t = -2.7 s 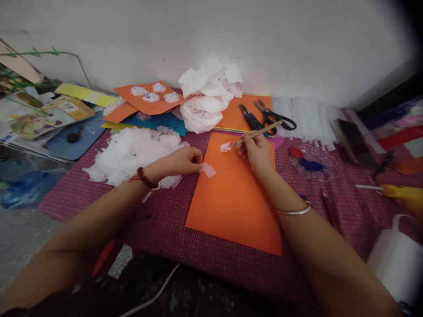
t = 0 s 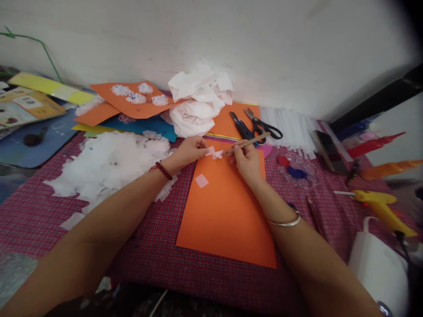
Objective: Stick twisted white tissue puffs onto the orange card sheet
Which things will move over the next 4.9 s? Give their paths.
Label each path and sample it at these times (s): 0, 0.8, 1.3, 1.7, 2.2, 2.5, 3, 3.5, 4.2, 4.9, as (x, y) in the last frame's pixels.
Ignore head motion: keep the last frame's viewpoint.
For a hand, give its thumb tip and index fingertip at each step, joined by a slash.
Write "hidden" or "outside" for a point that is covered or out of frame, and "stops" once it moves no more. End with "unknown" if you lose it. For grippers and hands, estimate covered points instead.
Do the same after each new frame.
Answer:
left hand: (208, 153)/(205, 152) (208, 152)/(206, 152) (208, 152)/(206, 152) (207, 153)/(206, 153) (208, 153)/(206, 153) (207, 153)/(206, 153) (206, 153)/(206, 153) (206, 153)/(205, 153) (213, 148)/(213, 146) (215, 148)/(217, 147)
right hand: (234, 145)/(235, 147) (233, 146)/(234, 148) (229, 146)/(231, 149) (231, 144)/(232, 147) (245, 139)/(245, 144) (237, 141)/(238, 147) (233, 142)/(234, 147) (234, 140)/(236, 145) (239, 138)/(241, 141) (242, 138)/(244, 142)

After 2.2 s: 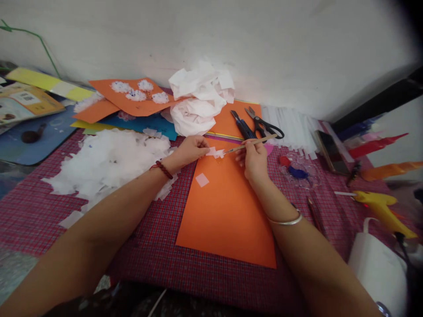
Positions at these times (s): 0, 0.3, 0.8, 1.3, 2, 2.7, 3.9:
small white tissue square: (211, 151) (211, 152) (211, 151) (211, 151) (216, 143) (218, 148) (219, 149)
left hand: (208, 152)/(207, 152) (207, 152)/(207, 151) (207, 152)/(206, 152) (207, 151)/(206, 152) (214, 147)/(214, 145) (216, 147)/(218, 146) (220, 151)/(221, 153)
right hand: (246, 138)/(246, 143) (238, 140)/(239, 146) (234, 141)/(235, 146) (235, 140)/(237, 144) (241, 137)/(242, 141) (243, 137)/(245, 141) (240, 135)/(243, 143)

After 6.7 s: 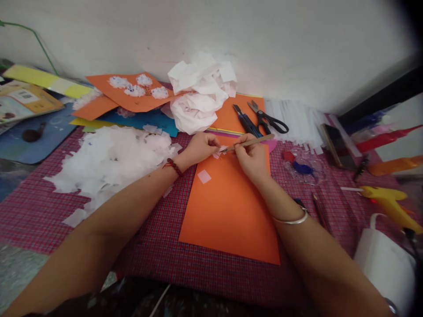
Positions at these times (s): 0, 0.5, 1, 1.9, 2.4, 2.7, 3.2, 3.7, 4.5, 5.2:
thin wooden stick tool: (249, 144) (240, 149) (242, 147) (243, 145) (249, 144) (246, 145) (247, 144) (246, 143) (247, 143) (242, 144)
left hand: (221, 149)/(221, 152) (212, 145)/(217, 146) (217, 157)/(214, 155) (223, 154)/(216, 155) (216, 148)/(212, 153) (210, 146)/(209, 149) (209, 138)/(209, 142) (210, 151)/(208, 154) (215, 153)/(213, 159) (217, 150)/(213, 157)
right hand: (235, 145)/(236, 145) (230, 151)/(227, 151) (231, 149)/(229, 151) (231, 149)/(230, 149) (235, 146)/(235, 147) (234, 148)/(233, 148) (236, 147)/(234, 147) (233, 148)/(232, 148) (234, 145)/(234, 146) (230, 148)/(229, 149)

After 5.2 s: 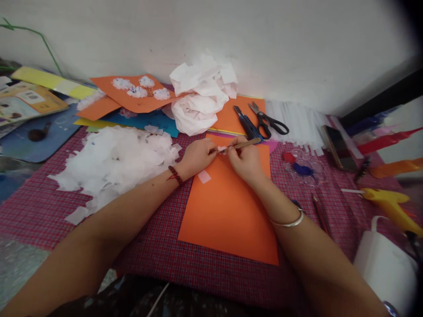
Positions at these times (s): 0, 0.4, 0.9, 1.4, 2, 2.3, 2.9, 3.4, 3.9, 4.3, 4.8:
thin wooden stick tool: (242, 145) (243, 145) (247, 143) (250, 141) (250, 144) (248, 143) (249, 143) (247, 143) stops
small white tissue square: (204, 177) (204, 177) (204, 177) (204, 177) (204, 177) (204, 177) (206, 176) (207, 175) (217, 155) (219, 143) (223, 153)
left hand: (217, 151)/(213, 158) (215, 150)/(214, 155) (211, 151)/(213, 149) (203, 178)/(201, 174) (208, 157)/(213, 157) (204, 175)/(202, 171) (205, 176)/(203, 169) (203, 170)/(201, 171) (217, 155)/(218, 155) (221, 140)/(219, 141) (223, 153)/(221, 151)
right hand: (230, 148)/(228, 149) (233, 147)/(232, 148) (234, 145)/(235, 145) (237, 142)/(240, 143) (241, 146)/(241, 145) (238, 144)/(239, 145) (238, 144)/(240, 145) (237, 143)/(240, 144) (237, 142)/(240, 143) (236, 141)/(240, 142) (236, 138)/(241, 140)

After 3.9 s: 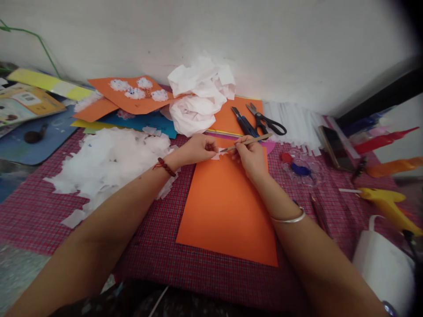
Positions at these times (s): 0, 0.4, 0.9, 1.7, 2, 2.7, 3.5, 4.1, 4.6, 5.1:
thin wooden stick tool: (246, 143) (247, 142) (246, 140) (245, 142) (242, 144) (254, 141) (250, 142) (254, 140) (250, 154) (251, 148)
small white tissue square: (215, 156) (216, 144) (221, 153) stops
small white tissue square: hidden hidden hidden hidden hidden hidden (175, 149) (212, 138) (222, 150) (209, 134)
left hand: (215, 156)/(216, 156) (219, 141)/(216, 142) (221, 153)/(219, 152) (220, 151)/(218, 151) (218, 145)/(216, 147) (198, 86)/(198, 96) (172, 149)/(171, 149) (207, 145)/(218, 128) (223, 153)/(230, 137) (211, 138)/(202, 138)
right hand: (235, 143)/(238, 144) (234, 142)/(238, 143) (234, 139)/(239, 141) (233, 141)/(238, 143) (227, 148)/(230, 150) (243, 136)/(245, 142) (239, 139)/(242, 144) (244, 136)/(242, 139) (228, 147)/(233, 146) (235, 141)/(234, 140)

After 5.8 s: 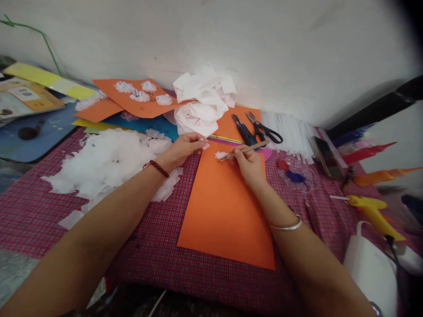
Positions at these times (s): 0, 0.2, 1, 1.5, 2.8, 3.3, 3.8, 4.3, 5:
small white tissue square: (204, 144) (206, 146) (218, 159) stops
small white tissue square: hidden hidden hidden hidden hidden (186, 152) (218, 149) (210, 149) (211, 152)
left hand: (207, 146)/(206, 145) (208, 147)/(206, 147) (220, 156)/(219, 160) (218, 154)/(219, 158) (189, 121)/(191, 126) (185, 153)/(183, 152) (216, 149)/(214, 149) (212, 150)/(210, 147) (211, 153)/(211, 151)

